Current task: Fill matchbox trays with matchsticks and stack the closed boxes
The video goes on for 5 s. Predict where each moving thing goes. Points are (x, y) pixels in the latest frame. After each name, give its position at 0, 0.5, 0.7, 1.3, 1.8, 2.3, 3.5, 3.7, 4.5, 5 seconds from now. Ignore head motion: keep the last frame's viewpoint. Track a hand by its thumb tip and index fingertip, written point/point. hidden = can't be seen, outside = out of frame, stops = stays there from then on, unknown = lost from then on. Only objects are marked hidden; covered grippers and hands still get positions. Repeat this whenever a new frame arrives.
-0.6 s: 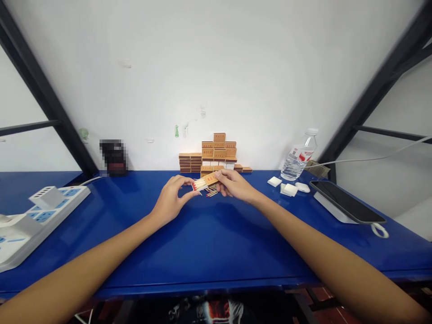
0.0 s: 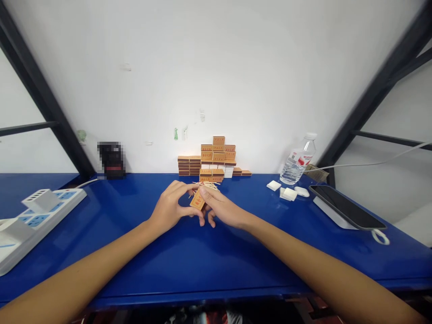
orange matchbox sleeve: (198, 200) (196, 184) (186, 161) (194, 154) (184, 157) stops
white matchbox tray: (273, 185) (273, 185) (273, 185) (273, 185) (273, 185) (228, 200) (207, 212) stops
left hand: (204, 211)/(201, 187) (194, 191)/(193, 181) (185, 167)/(183, 161) (192, 156)/(191, 153) (192, 182)/(189, 183) (205, 213)/(202, 202) (203, 221)/(198, 214) stops
right hand: (199, 187)/(191, 195) (205, 183)/(200, 188) (211, 182)/(211, 183) (219, 174)/(222, 182) (267, 182)/(273, 178) (220, 194)/(231, 197) (216, 193)/(220, 199) (208, 206)/(212, 209) (211, 201)/(212, 200) (208, 202)/(211, 205)

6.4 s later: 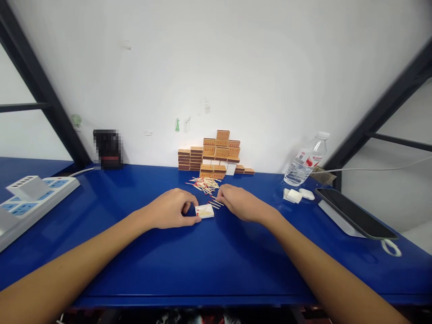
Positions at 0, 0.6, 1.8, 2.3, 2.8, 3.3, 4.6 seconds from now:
right hand: (219, 198)/(221, 202) (215, 202)/(219, 199) (208, 208)/(208, 210) (208, 206)/(210, 210) (212, 193)/(215, 196) (210, 201)/(213, 206) (207, 191)/(211, 193)

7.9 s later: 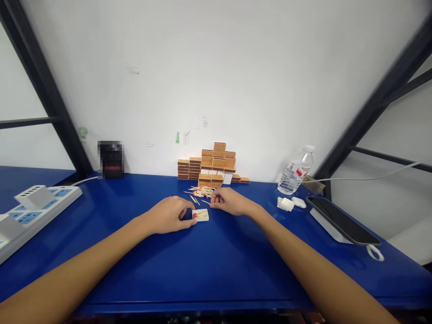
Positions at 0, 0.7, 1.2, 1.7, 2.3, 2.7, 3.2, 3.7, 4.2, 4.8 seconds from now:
right hand: (212, 205)/(215, 206) (204, 201)/(207, 203) (198, 213)/(203, 215) (201, 212)/(205, 216) (200, 215)/(205, 216) (200, 206)/(203, 211) (198, 203)/(203, 205) (212, 207)/(216, 209) (222, 205)/(222, 207) (214, 208)/(216, 211)

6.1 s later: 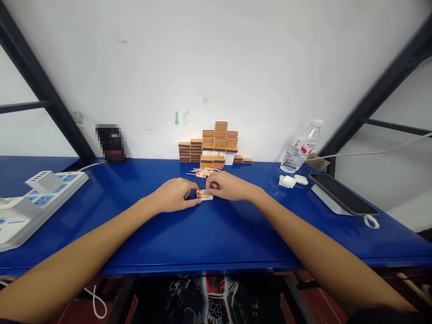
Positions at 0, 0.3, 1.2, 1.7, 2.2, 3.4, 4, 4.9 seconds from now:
right hand: (206, 193)/(210, 194) (207, 193)/(206, 195) (214, 179)/(216, 181) (209, 189)/(211, 191) (214, 177)/(216, 179) (205, 190)/(209, 193) (207, 189)/(208, 192) (215, 174)/(218, 174)

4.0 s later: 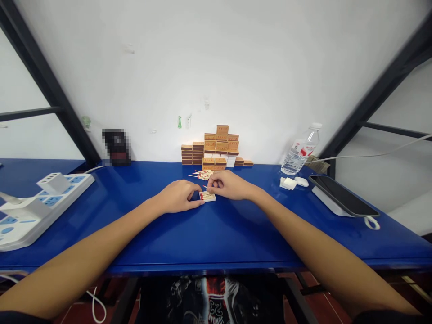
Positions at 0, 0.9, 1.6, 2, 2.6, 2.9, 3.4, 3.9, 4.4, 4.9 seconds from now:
right hand: (209, 190)/(210, 194) (217, 176)/(220, 176) (220, 178)/(226, 182) (206, 197)/(210, 198) (214, 193)/(212, 196) (208, 197)/(208, 197) (218, 178)/(221, 181) (225, 182)/(232, 185) (218, 177)/(222, 180) (220, 176)/(226, 182)

